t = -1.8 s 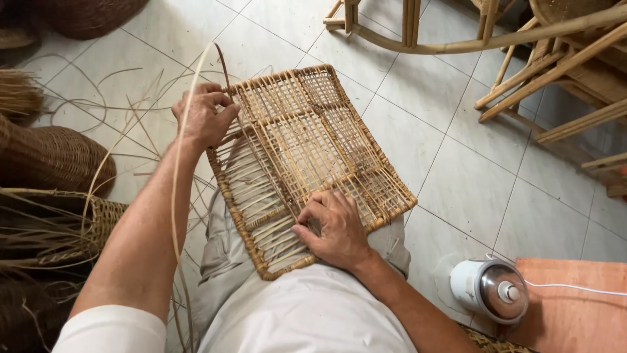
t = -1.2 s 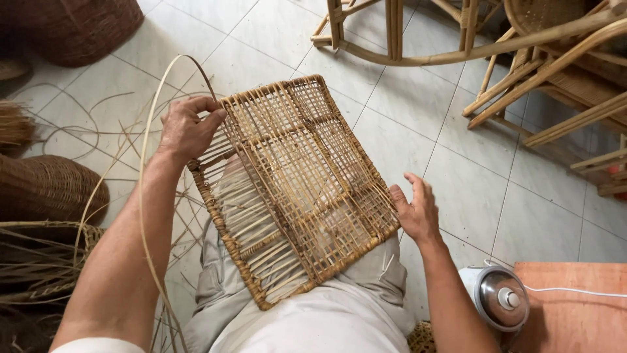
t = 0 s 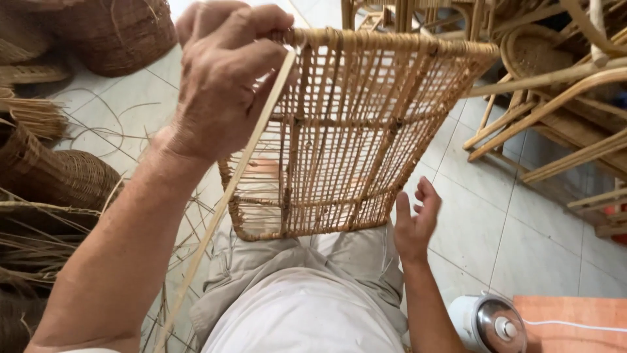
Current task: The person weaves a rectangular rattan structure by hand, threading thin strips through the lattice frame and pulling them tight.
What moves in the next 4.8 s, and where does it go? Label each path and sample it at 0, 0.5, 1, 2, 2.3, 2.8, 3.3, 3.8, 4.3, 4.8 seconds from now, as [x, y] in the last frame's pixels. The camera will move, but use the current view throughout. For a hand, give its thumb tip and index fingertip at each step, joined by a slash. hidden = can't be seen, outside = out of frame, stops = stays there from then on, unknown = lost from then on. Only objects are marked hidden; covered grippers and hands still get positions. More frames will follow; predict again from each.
rectangular woven rattan panel: [343, 147] [347, 147] [355, 138] [349, 144] [348, 147] [345, 144] [319, 167] [307, 144] [311, 146] [307, 141]
long thin rattan strip: [235, 181] [237, 195] [239, 180] [225, 179] [214, 179] [247, 204] [264, 205] [230, 138] [223, 132] [229, 144]
left hand: [300, 54]/[288, 59] [295, 71]/[292, 85] [308, 97]/[293, 94] [304, 99]/[285, 100] [297, 93]/[279, 101] [299, 83]/[299, 96] [290, 58]/[281, 73] [292, 33]/[277, 37] [283, 29]/[272, 28] [281, 26]/[276, 31]
right hand: [402, 195]/[421, 179] [300, 192]/[289, 168] [364, 184]/[338, 156] [413, 144]/[532, 56] [431, 124]/[466, 78] [448, 111]/[571, 46] [280, 144]/[313, 21] [280, 110]/[289, 9] [256, 112]/[296, 3] [258, 119]/[297, 2]

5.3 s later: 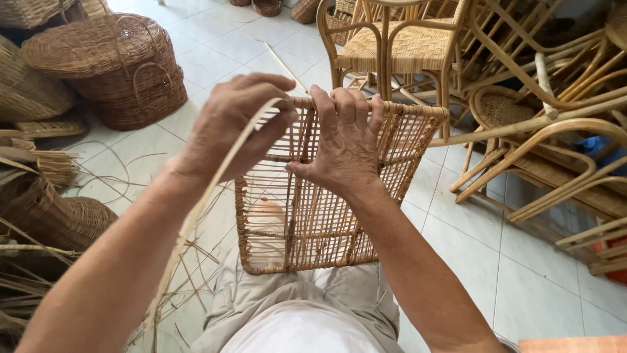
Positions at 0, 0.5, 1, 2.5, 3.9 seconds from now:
rectangular woven rattan panel: [323, 196] [324, 197] [322, 198] [326, 190] [335, 190]
long thin rattan strip: [201, 206] [232, 105] [288, 80] [305, 76] [307, 76]
left hand: [290, 115]/[291, 112] [113, 92]/[129, 79] [282, 168]/[278, 156] [299, 152]/[292, 152] [288, 52]/outside
right hand: [280, 164]/[317, 89] [287, 168]/[318, 93] [293, 163]/[315, 91] [298, 164]/[320, 89] [310, 149]/[313, 151]

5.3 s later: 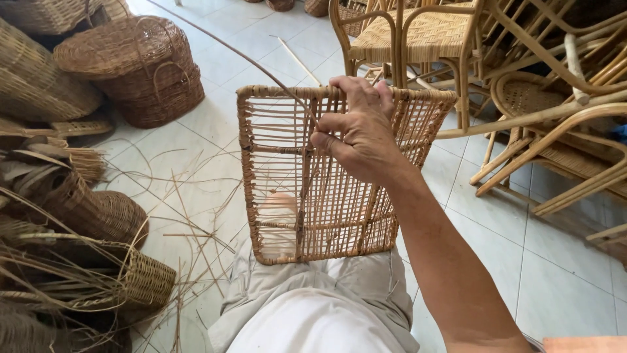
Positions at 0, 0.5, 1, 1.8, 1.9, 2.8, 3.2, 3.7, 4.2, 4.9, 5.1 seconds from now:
rectangular woven rattan panel: [333, 181] [329, 182] [327, 181] [335, 185] [336, 186] [331, 187] [323, 190] [322, 227] [319, 258] [323, 245] [326, 242]
long thin rattan strip: [235, 52] [268, 92] [287, 66] [401, 314] [368, 191] [317, 72] [175, 91] [74, 137] [84, 230] [194, 202] [193, 202]
right hand: [308, 139]/[320, 143] [310, 143]/[315, 145] [308, 141]/[317, 145] [311, 140]/[319, 140] [312, 137]/[321, 137] [300, 128]/[313, 130] [293, 124]/[308, 124] [289, 151]/[295, 157] [238, 243]/[244, 246] [237, 246]/[244, 239] [244, 242]/[247, 226]

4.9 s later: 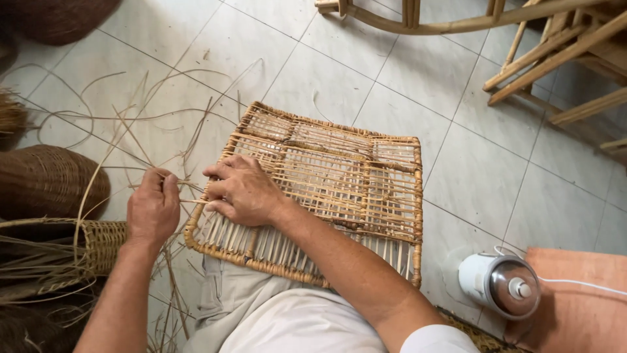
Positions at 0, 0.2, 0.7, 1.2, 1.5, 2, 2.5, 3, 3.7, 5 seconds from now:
rectangular woven rattan panel: [315, 196] [318, 196] [309, 204] [313, 205] [311, 206] [311, 204] [312, 205] [300, 207] stops
long thin rattan strip: [137, 157] [137, 154] [112, 126] [104, 126] [123, 136] [119, 137] [121, 131] [86, 102] [37, 206] [152, 155]
left hand: [175, 179]/[173, 180] [177, 179]/[178, 181] [185, 181]/[187, 181] [183, 180]/[187, 181] [192, 178]/[196, 179] [188, 178]/[191, 179] [186, 178]/[189, 180] [140, 150]/[140, 149] [81, 230]/[94, 242] [54, 192]/[69, 183]
right hand: [205, 211]/[214, 200] [212, 211]/[213, 187] [346, 223]/[373, 180] [364, 246]/[393, 211] [364, 245]/[396, 207] [358, 240]/[384, 210] [268, 242]/[266, 203] [262, 231]/[269, 229] [271, 219]/[272, 229] [270, 220]/[270, 230]

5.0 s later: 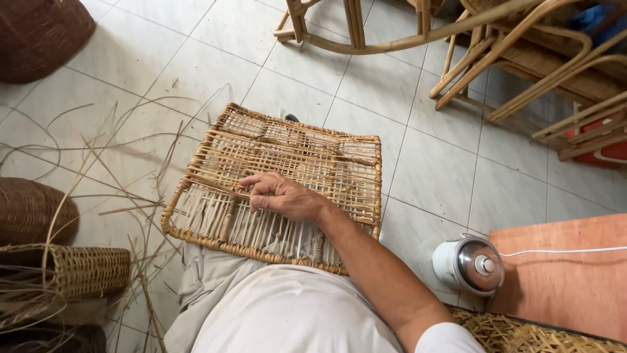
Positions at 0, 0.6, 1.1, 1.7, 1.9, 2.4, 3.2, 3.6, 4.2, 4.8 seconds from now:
long thin rattan strip: [137, 155] [114, 261] [213, 98] [198, 107] [99, 94] [107, 108] outside outside outside outside
left hand: [45, 190]/[59, 182] [260, 196]/[246, 210] [121, 275]/[128, 271] [100, 290]/[104, 289] [101, 246]/[100, 245] [213, 195]/[205, 195] [211, 191]/[212, 192] [209, 195]/[209, 188] [208, 200]/[206, 187] [217, 202]/[211, 191]
right hand: [251, 202]/[253, 213] [255, 194]/[259, 205] [256, 191]/[257, 204] [253, 193]/[248, 204] [250, 196]/[247, 206] [243, 202]/[246, 211] [236, 210]/[240, 216] [230, 219]/[235, 222] [227, 216]/[235, 223] [227, 211]/[232, 218]

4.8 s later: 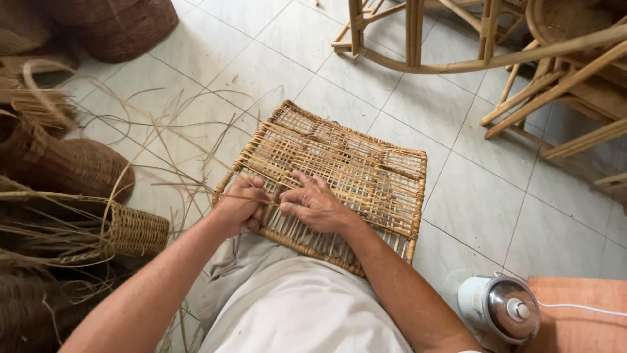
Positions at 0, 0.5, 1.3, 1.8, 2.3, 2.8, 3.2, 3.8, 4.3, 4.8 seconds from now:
long thin rattan strip: [34, 69] [36, 82] [104, 70] [175, 54] [66, 171] [268, 218] [235, 64] [162, 30] [107, 67] [118, 312]
left hand: [267, 195]/[263, 184] [264, 192]/[263, 185] [257, 200]/[262, 194] [255, 191]/[262, 184] [265, 196]/[270, 193] [279, 206]/[278, 207] [282, 210]/[276, 206] [260, 199]/[256, 196] [265, 198]/[259, 199] [262, 202]/[258, 203]
right hand: [279, 205]/[281, 213] [281, 206]/[286, 213] [283, 195]/[285, 204] [282, 193]/[286, 207] [279, 201]/[286, 212] [284, 200]/[288, 210] [285, 204]/[290, 211] [286, 203]/[290, 213] [285, 202]/[286, 205] [281, 210]/[284, 213]

